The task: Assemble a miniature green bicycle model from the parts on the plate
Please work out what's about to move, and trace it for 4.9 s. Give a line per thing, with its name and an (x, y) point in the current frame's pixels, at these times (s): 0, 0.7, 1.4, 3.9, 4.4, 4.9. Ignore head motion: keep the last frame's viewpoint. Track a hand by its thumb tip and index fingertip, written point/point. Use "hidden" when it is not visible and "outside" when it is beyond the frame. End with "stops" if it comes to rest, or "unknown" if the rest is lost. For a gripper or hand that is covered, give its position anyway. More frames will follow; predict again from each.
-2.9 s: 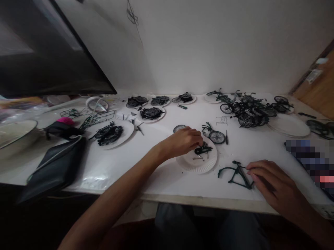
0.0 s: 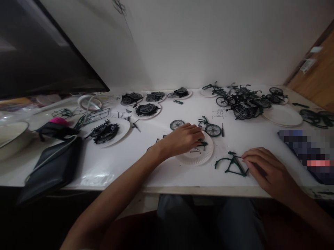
left hand: (202, 142)/(203, 140) (204, 144)/(207, 145) (194, 134)/(193, 131) (171, 120)/(175, 116) (180, 125)/(185, 122) (194, 137)/(198, 135)

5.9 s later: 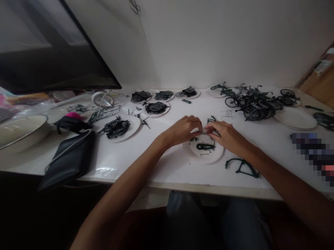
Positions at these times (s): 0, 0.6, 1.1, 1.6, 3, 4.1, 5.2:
miniature rear carrier rack: (204, 132) (206, 130) (214, 130) (245, 156) (241, 156) (237, 157) (237, 149)
green miniature bicycle frame: (244, 167) (244, 167) (244, 167) (249, 166) (249, 166) (247, 167) (246, 159)
left hand: (202, 135)/(203, 133) (202, 131)/(205, 130) (210, 132)/(211, 131) (244, 154)/(245, 153) (241, 155)/(239, 155) (235, 161)/(226, 159) (186, 109)/(184, 114)
right hand: (209, 136)/(205, 133) (210, 133)/(207, 131) (223, 131)/(219, 128) (258, 170)/(251, 169) (256, 174)/(249, 165) (255, 174)/(246, 161) (254, 169)/(246, 159)

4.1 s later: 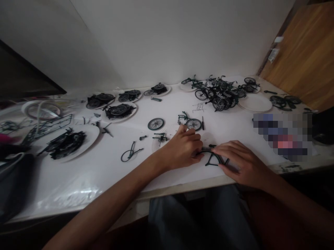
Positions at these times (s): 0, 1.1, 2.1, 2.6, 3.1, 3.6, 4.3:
black spoked miniature wheel: (193, 124) (193, 124) (191, 119) (195, 114) (197, 116) (198, 117) (203, 114)
miniature rear carrier rack: (207, 149) (206, 141) stops
green miniature bicycle frame: (214, 157) (215, 149) stops
left hand: (204, 153)/(196, 153) (146, 108)/(146, 113) (153, 110)/(156, 115) (155, 111)/(159, 113) (157, 112)/(160, 114) (157, 115)/(161, 118) (158, 116)/(161, 119)
right hand: (222, 163)/(212, 152) (222, 157)/(214, 150) (192, 122)/(184, 119) (190, 116)/(186, 116) (195, 106)/(191, 118) (193, 107)/(192, 118) (199, 103)/(197, 112)

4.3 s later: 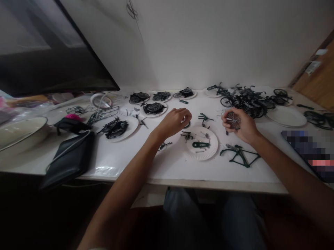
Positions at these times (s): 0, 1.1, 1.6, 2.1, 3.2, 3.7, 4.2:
black spoked miniature wheel: (233, 120) (221, 126) (220, 129) stops
small U-shaped bicycle stand: (186, 135) (186, 135) (186, 135) (186, 135) (190, 135) (193, 134) (194, 133)
left hand: (190, 117)/(191, 120) (189, 121)/(190, 125) (189, 120)/(191, 123) (188, 121)/(191, 124) (189, 138)/(187, 137) (188, 133)/(190, 134) (188, 133)/(190, 134)
right hand: (230, 110)/(227, 118) (212, 132)/(211, 119) (228, 117)/(223, 121) (217, 125)/(214, 124) (214, 125)/(212, 127) stops

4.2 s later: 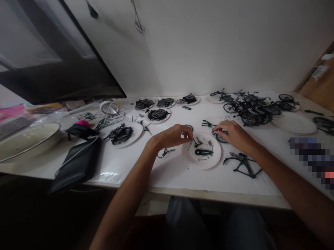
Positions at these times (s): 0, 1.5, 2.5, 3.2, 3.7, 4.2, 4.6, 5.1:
left hand: (191, 141)/(193, 142) (195, 138)/(197, 135) (191, 132)/(192, 134) (184, 140)/(184, 138) (186, 141)/(187, 141) (157, 136)/(162, 132) (156, 152)/(158, 149) (162, 155)/(162, 151)
right hand: (217, 132)/(213, 133) (221, 126)/(217, 123) (224, 123)/(223, 125) (260, 163)/(255, 163) (259, 165)/(257, 166) (259, 164)/(256, 164) (259, 164)/(255, 162) (256, 164)/(254, 164)

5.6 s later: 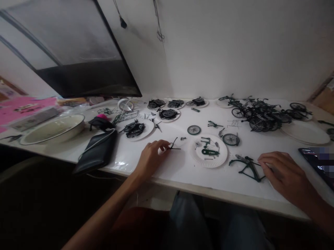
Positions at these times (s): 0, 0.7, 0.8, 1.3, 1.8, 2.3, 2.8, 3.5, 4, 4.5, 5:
miniature front fork with curved fender: (170, 147) (208, 145) (208, 147) (214, 154) (213, 155) (199, 147) (196, 155) (228, 167) (244, 169) stops
small black stick tool: hidden hidden hidden hidden hidden hidden hidden (247, 142) (253, 146) (273, 150) (276, 164)
left hand: (167, 150)/(170, 146) (206, 149)/(208, 146) (206, 150)/(210, 147) (208, 150)/(208, 148) (213, 158)/(215, 157) (202, 149)/(202, 150) (200, 157)/(200, 159) (228, 168)/(229, 171) (241, 169)/(245, 172) (243, 171)/(247, 177) (242, 171)/(245, 176)
right hand: (263, 167)/(261, 166) (214, 144)/(210, 141) (213, 146)/(209, 144) (218, 150)/(215, 151) (219, 149)/(217, 151) (233, 130)/(229, 129) (241, 136)/(232, 129) (256, 144)/(248, 143) (262, 151)/(252, 146) (271, 158)/(270, 141) (273, 170)/(277, 156)

